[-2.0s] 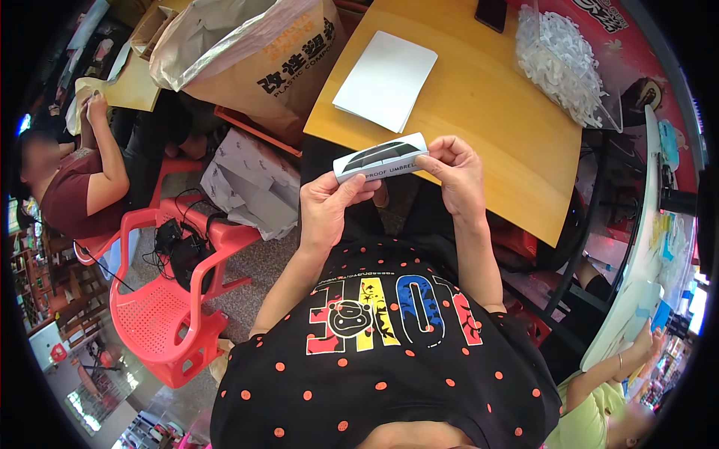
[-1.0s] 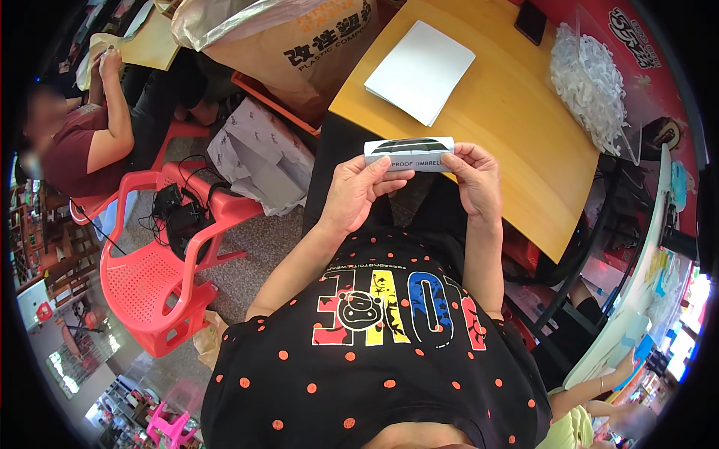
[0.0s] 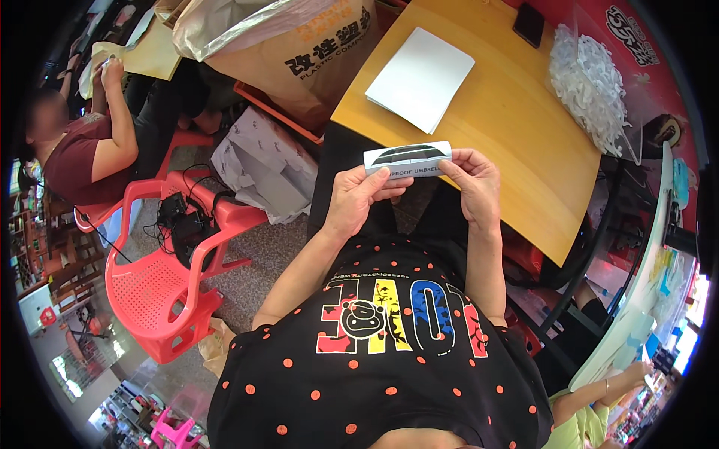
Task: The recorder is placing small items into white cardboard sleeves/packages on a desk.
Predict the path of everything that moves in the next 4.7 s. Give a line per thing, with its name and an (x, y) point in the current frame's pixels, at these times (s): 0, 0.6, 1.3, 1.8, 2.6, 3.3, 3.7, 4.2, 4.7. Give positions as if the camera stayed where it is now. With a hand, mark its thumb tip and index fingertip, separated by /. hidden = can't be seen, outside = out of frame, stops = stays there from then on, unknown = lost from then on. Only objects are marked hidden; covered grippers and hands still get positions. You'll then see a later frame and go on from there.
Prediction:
white printed umbrella sleeve: (408, 159) (403, 156) (394, 146) (393, 143) (397, 143) (401, 149) (391, 145) (397, 151) (394, 151)
left hand: (383, 168)/(400, 163) (388, 170)/(398, 162) (387, 164)/(393, 154) (389, 164)/(393, 151) (387, 165)/(391, 152) (390, 173)/(393, 158) (382, 168)/(383, 157) (390, 175)/(392, 162) (385, 173)/(386, 162)
right hand: (443, 161)/(444, 154) (439, 162)/(442, 153) (439, 164)/(442, 159) (439, 158)/(442, 153) (448, 152)/(443, 150) (435, 160)/(436, 164) (450, 157)/(448, 160) (433, 161)/(435, 166) (438, 187)/(441, 193)

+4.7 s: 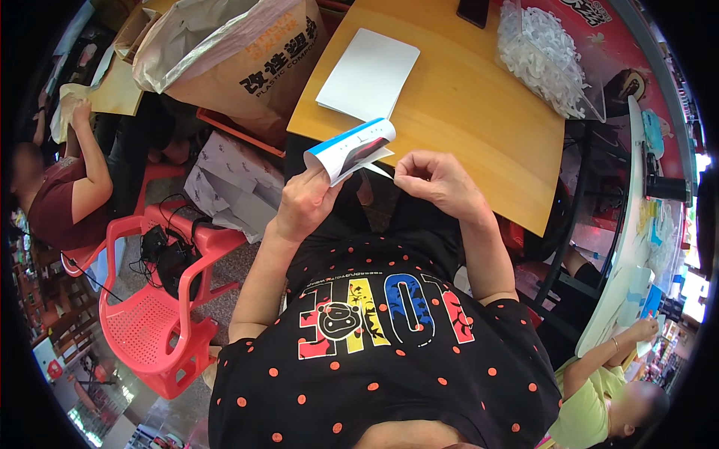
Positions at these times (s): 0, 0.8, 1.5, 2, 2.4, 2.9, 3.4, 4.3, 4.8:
white printed umbrella sleeve: (349, 150) (343, 142) (351, 130) (356, 135) (368, 136) (367, 136) (364, 148) hidden hidden
white adhesive backing strip: (379, 171) (471, 138) hidden hidden hidden hidden hidden hidden hidden
left hand: (344, 174)/(343, 162) (335, 161)/(338, 150) (325, 138)/(339, 134) (334, 145)/(345, 140) (352, 146)/(359, 140) (341, 134)/(356, 137) (328, 148)/(330, 154) (281, 151)/(288, 142) (306, 155)/(315, 148)
right hand: (396, 178)/(401, 183) (516, 126)/(510, 122) (402, 135)/(405, 128) (407, 132)/(410, 127) (381, 138)/(387, 127) (409, 128)/(391, 128) (405, 141)/(396, 142) (388, 130)/(385, 118) (384, 129)/(377, 119)

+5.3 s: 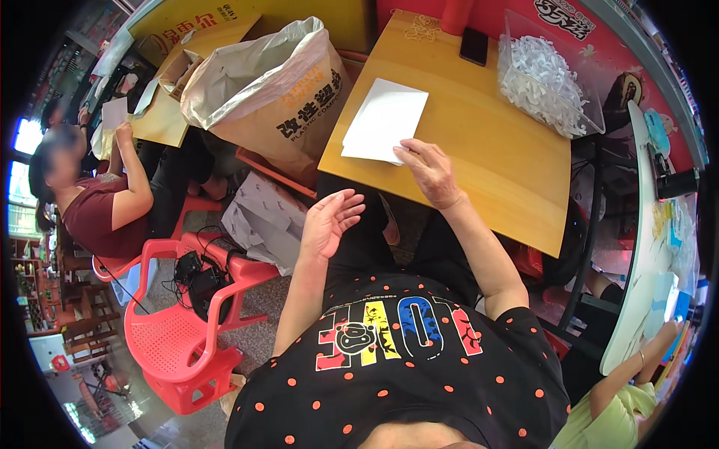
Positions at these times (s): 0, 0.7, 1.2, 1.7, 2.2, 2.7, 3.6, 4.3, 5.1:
white printed umbrella sleeve: (385, 120) (376, 250) (392, 274) (399, 205) (408, 164) (397, 163) (382, 169) (387, 158) (396, 158)
left hand: (339, 195)/(350, 191) (350, 238)/(354, 212) (368, 271)/(384, 274) (368, 220)/(381, 215) (387, 191)/(391, 190) (377, 182)/(385, 176) (371, 182)/(381, 178) (382, 180)/(385, 170) (391, 182)/(392, 170)
right hand: (409, 165)/(400, 152) (418, 269)/(418, 265) (433, 243)/(428, 239) (443, 199)/(444, 196) (443, 166)/(447, 162) (434, 164)/(434, 157) (426, 172)/(430, 161) (422, 176)/(426, 170) (430, 173)/(432, 168)

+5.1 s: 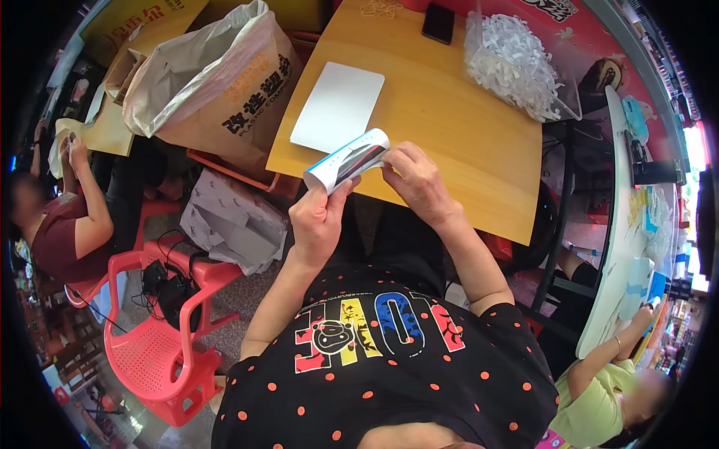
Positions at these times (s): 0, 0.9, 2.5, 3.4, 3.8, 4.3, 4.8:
left hand: (345, 184)/(344, 169) (337, 185)/(337, 171) (345, 194)/(342, 178) (310, 170)/(324, 166) (316, 171)/(330, 166) (325, 177)/(335, 171) (348, 175)/(345, 167)
right hand: (388, 169)/(390, 164) (400, 156)/(400, 155) (438, 253)/(442, 252) (467, 114)/(468, 113) (392, 167)/(395, 164) (376, 170)/(376, 159) (378, 166)/(373, 164)

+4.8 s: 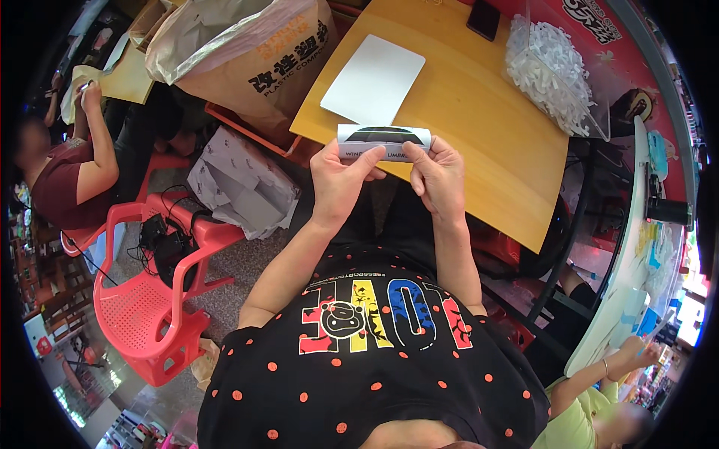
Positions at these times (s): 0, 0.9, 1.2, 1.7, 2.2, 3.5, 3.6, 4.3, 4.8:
white printed umbrella sleeve: (384, 143) (200, 37) hidden hidden hidden hidden hidden hidden hidden
white printed umbrella sleeve: (373, 80) (373, 80) (373, 80) (372, 79) (344, 148) (380, 155) (380, 154) (370, 158) (367, 158)
left hand: (378, 148)/(375, 140) (172, 60)/(174, 76) (231, 84)/(209, 72) (315, 158)/(320, 151) (304, 123)/(337, 124) (349, 178)/(361, 166) (349, 178)/(362, 165) (344, 171)/(355, 163) (340, 162)/(356, 158)
right hand: (409, 144)/(405, 142) (450, 148)/(431, 155) (396, 143)/(403, 125) (387, 132)/(383, 123) (393, 182)/(385, 171) (421, 155)/(423, 154) (420, 155)/(423, 154) (410, 155)/(409, 152) (406, 156)/(406, 153)

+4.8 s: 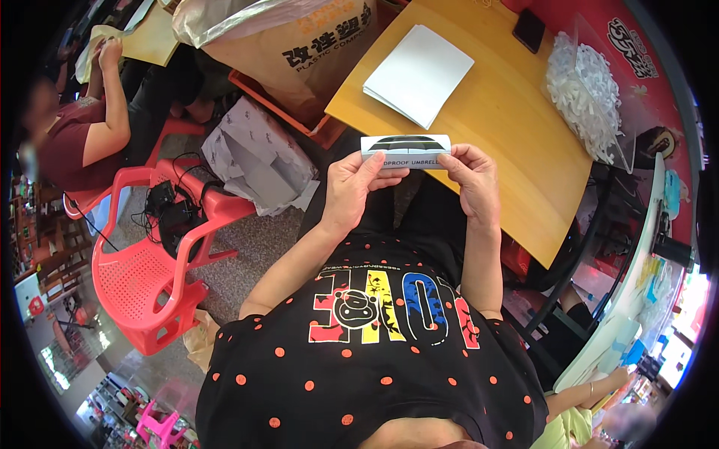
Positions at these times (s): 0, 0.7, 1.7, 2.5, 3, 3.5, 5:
white printed umbrella sleeve: (406, 152) (398, 155) (393, 146) (402, 137) (401, 137) (404, 146) (401, 144)
left hand: (379, 152)/(394, 151) (368, 151)/(385, 151) (375, 158)/(386, 151) (393, 155)/(398, 146) (392, 156)/(396, 145) (390, 166)/(393, 153) (389, 167)/(387, 148)
right hand: (444, 156)/(443, 152) (432, 158)/(429, 157) (438, 164)/(443, 148) (437, 157)/(440, 149) (436, 158)/(442, 156) (452, 160)/(447, 158) (431, 177)/(436, 170)

